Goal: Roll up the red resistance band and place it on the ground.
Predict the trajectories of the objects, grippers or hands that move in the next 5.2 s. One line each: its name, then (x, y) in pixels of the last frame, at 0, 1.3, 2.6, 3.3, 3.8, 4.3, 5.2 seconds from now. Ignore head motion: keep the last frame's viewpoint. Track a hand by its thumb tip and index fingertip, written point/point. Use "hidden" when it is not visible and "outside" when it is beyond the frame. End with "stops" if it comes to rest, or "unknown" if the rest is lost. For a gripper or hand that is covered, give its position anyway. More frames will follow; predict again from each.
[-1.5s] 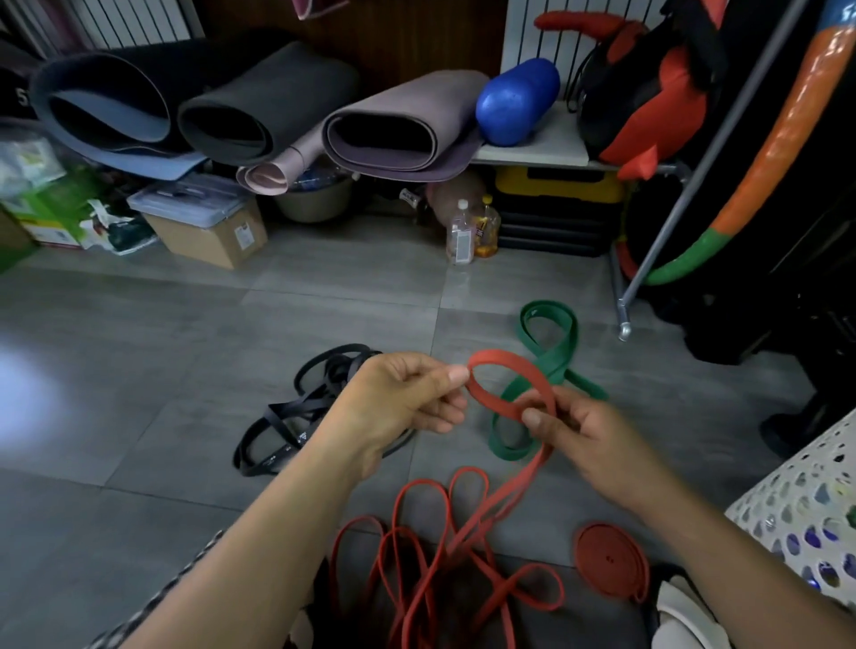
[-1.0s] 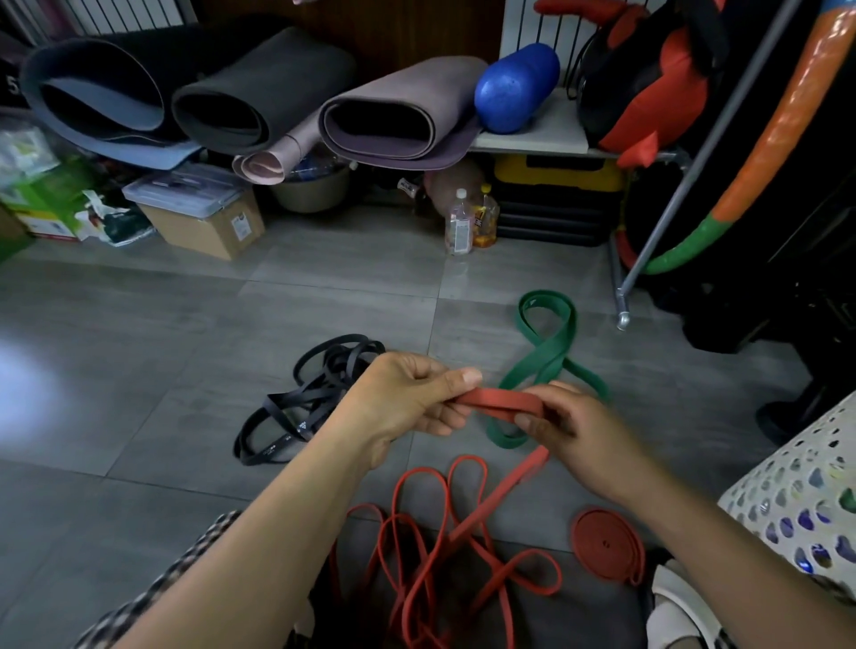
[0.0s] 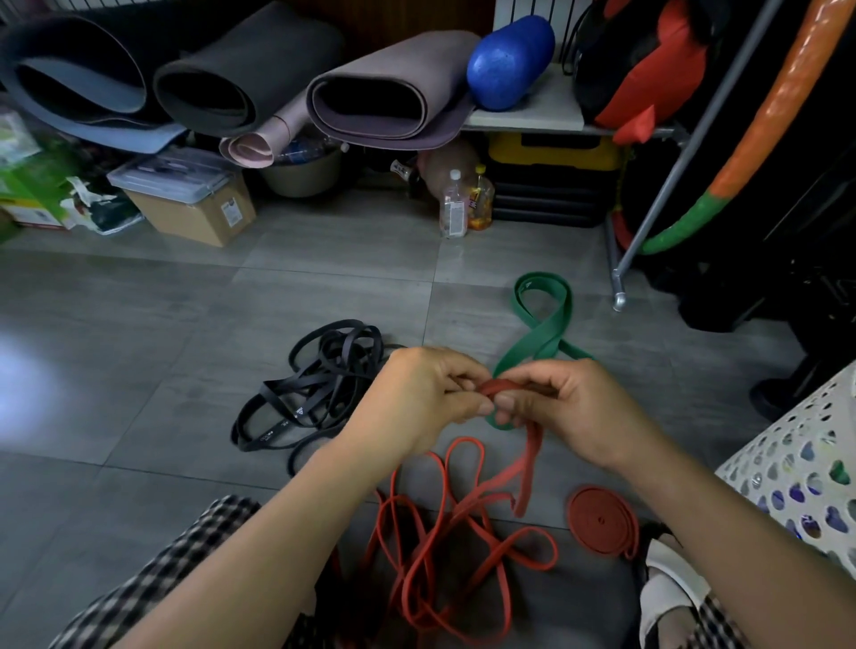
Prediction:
dull red resistance band: (502, 392) (502, 350) (500, 373) (496, 358) (498, 367) (499, 376) (504, 340)
left hand: (490, 402)/(494, 385) (488, 358)/(497, 347) (487, 379)/(501, 359) (492, 364)/(496, 341) (484, 363)/(488, 353) (496, 373)/(508, 347) (495, 346)/(496, 326)
right hand: (489, 399)/(481, 403) (506, 360)/(498, 340) (493, 384)/(496, 372) (489, 376)/(485, 360) (491, 381)/(492, 370) (494, 384)/(495, 371) (509, 349)/(502, 342)

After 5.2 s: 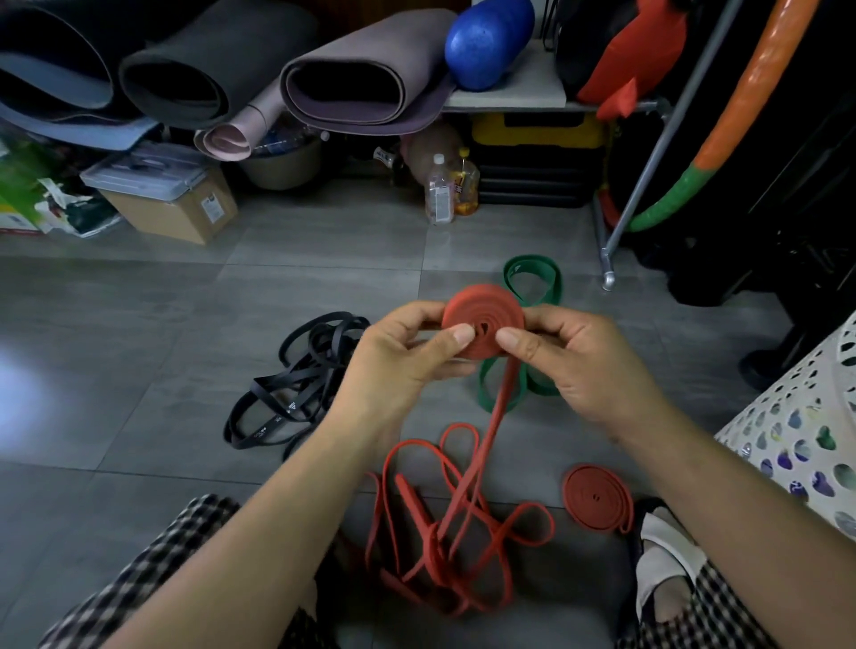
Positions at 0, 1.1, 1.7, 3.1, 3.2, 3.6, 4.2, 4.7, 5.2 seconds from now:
dull red resistance band: (483, 322) (470, 300) (459, 307) (466, 344) (465, 343) (455, 281) (458, 296) (453, 292) (462, 299)
left hand: (474, 329)/(474, 309) (461, 311)/(455, 292) (451, 317)/(447, 293) (454, 344)/(464, 294) (451, 335)/(461, 304) (429, 297)/(430, 281) (443, 310)/(444, 288) (424, 302)/(426, 285) (427, 299)/(433, 290)
right hand: (488, 332)/(481, 325) (487, 320)/(479, 305) (478, 312)/(477, 293) (469, 344)/(457, 322) (470, 340)/(467, 313) (482, 303)/(477, 290) (494, 314)/(484, 296) (486, 310)/(476, 298) (505, 312)/(493, 302)

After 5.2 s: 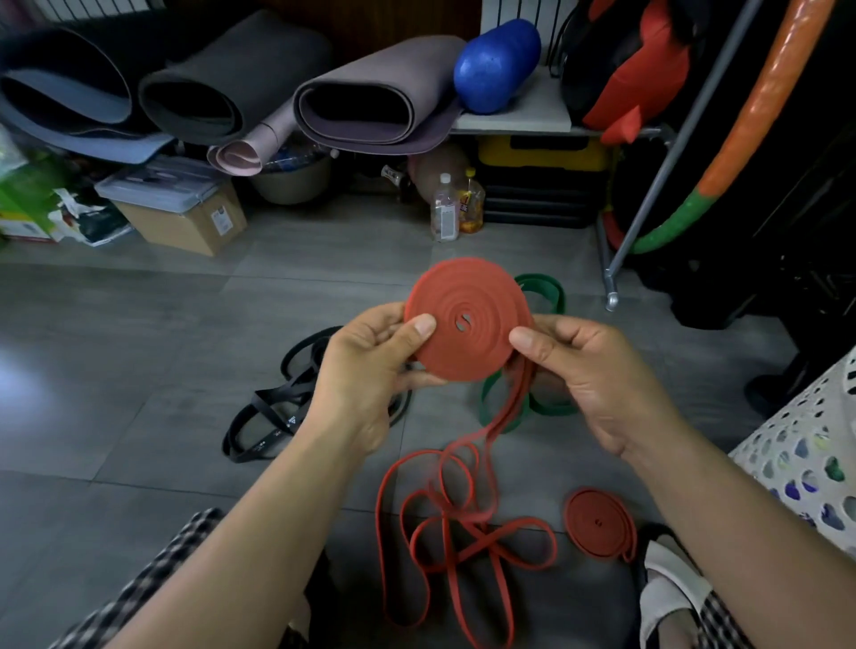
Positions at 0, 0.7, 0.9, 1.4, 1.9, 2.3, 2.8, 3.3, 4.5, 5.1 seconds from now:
dull red resistance band: (467, 320) (470, 343) (463, 321) (463, 384) (459, 349) (468, 376) (498, 372) (532, 416) (540, 477) (539, 481)
left hand: (432, 319)/(438, 310) (448, 329)/(447, 309) (435, 315)/(436, 304) (456, 357)/(466, 341) (434, 339)/(442, 331) (450, 345)/(448, 337) (473, 360)/(474, 354) (549, 440)/(520, 414) (537, 493)/(525, 476) (525, 493)/(495, 467)
right hand: (509, 335)/(498, 324) (507, 344)/(502, 328) (497, 337)/(489, 339) (484, 364)/(481, 347) (494, 351)/(487, 356) (501, 353)/(492, 350) (531, 333)/(524, 336) (563, 359)/(558, 354) (551, 480)/(563, 469) (559, 477)/(571, 457)

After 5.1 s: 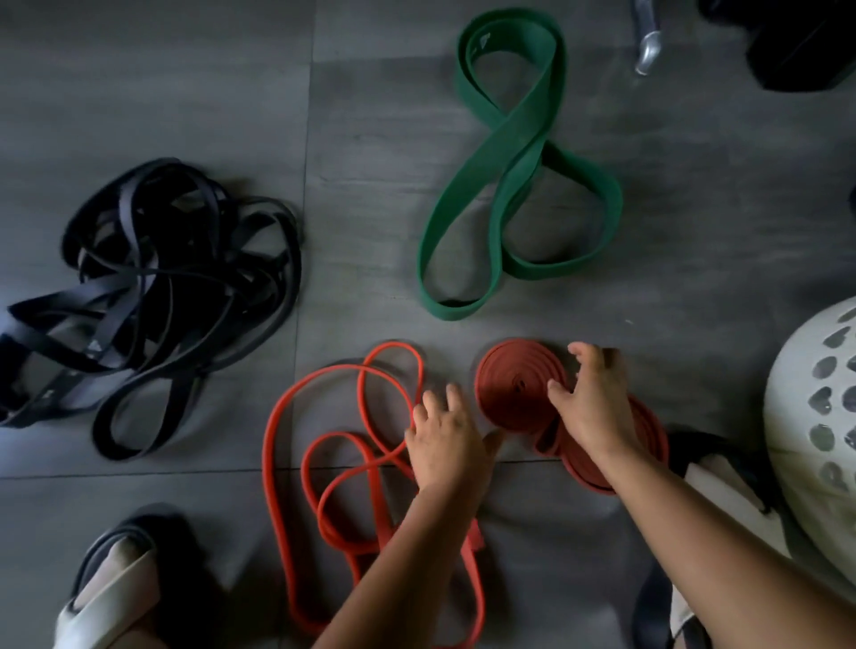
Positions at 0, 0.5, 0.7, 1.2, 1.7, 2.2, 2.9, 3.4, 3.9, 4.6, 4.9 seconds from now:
bright red resistance band: (368, 482) (354, 515) (212, 600) hidden hidden hidden hidden hidden hidden hidden hidden
left hand: (498, 420)/(449, 380) (369, 580)/(347, 547) unknown
right hand: (552, 382)/(571, 347) (333, 550)/(322, 514) unknown

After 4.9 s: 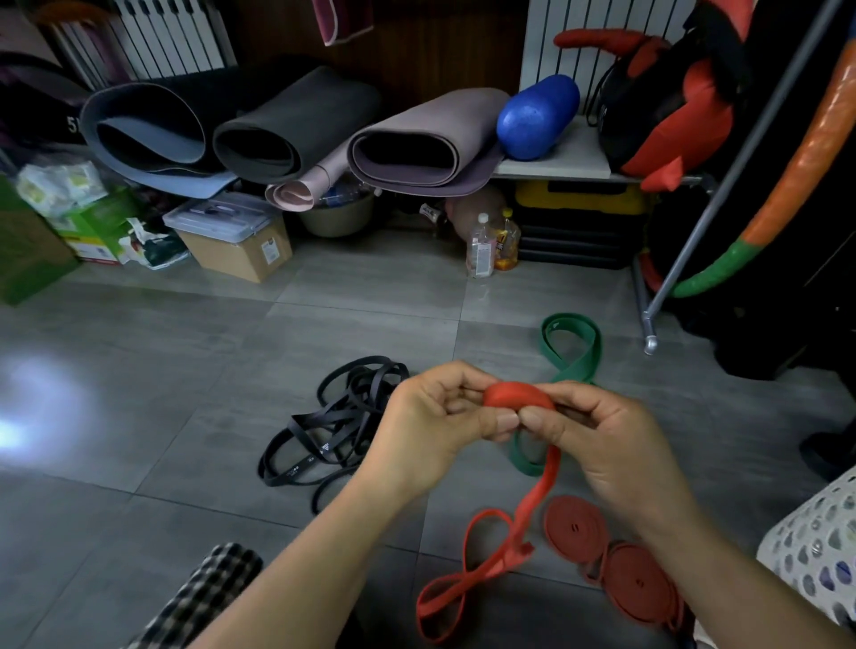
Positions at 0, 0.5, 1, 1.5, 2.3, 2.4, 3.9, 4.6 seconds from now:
bright red resistance band: (518, 399) (526, 409) (525, 429) (524, 424) (514, 423) (517, 405) (540, 411) (528, 412)
left hand: (516, 422)/(511, 400) (505, 416)/(514, 402) (510, 429)/(526, 407) (505, 423)/(527, 397) (511, 425)/(525, 401) (508, 399)/(520, 386) (519, 402)/(531, 378) (510, 408)/(520, 353)
right hand: (521, 417)/(510, 399) (519, 421)/(516, 400) (506, 435)/(508, 431) (512, 431)/(515, 419) (512, 429)/(508, 413) (516, 417)/(516, 395) (544, 417)/(537, 395) (534, 419)/(535, 419)

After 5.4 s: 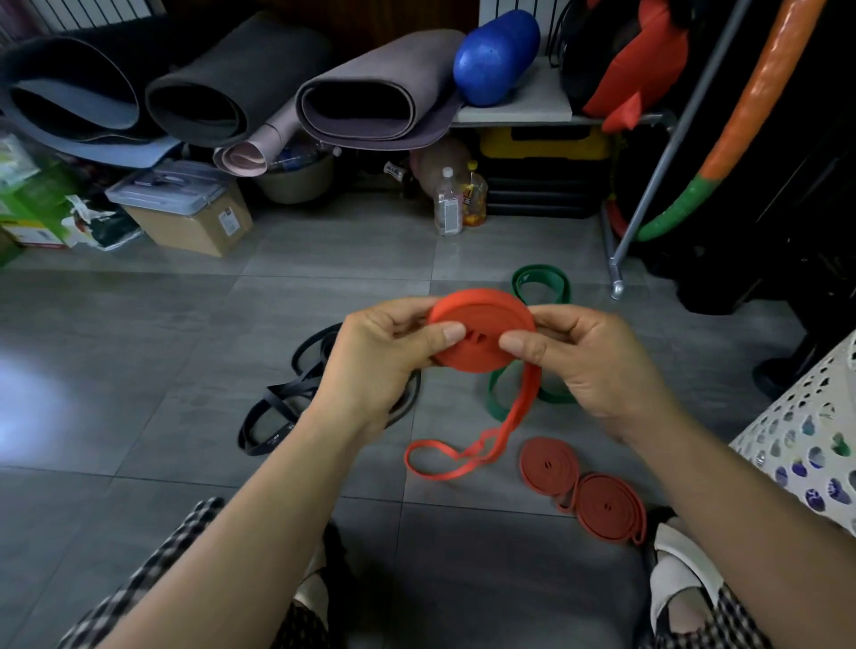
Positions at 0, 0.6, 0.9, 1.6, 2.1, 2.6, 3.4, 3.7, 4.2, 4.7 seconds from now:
bright red resistance band: (481, 329) (478, 316) (485, 350) (495, 352) (482, 372) (501, 338) (447, 325) (359, 276) (347, 296) (350, 302)
left hand: (463, 326)/(471, 303) (460, 315)/(463, 291) (465, 339)/(471, 304) (475, 343)/(482, 323) (477, 363)/(486, 315) (480, 339)/(476, 327) (421, 300)/(435, 259) (323, 254)/(332, 215) (313, 270)/(321, 235) (326, 278)/(335, 239)
right hand: (496, 342)/(493, 320) (505, 335)/(498, 308) (497, 338)/(493, 323) (520, 347)/(510, 324) (502, 374)/(495, 366) (528, 350)/(520, 352) (555, 458)/(533, 426) (577, 483)/(565, 475) (625, 413)/(624, 422) (637, 410)/(650, 403)

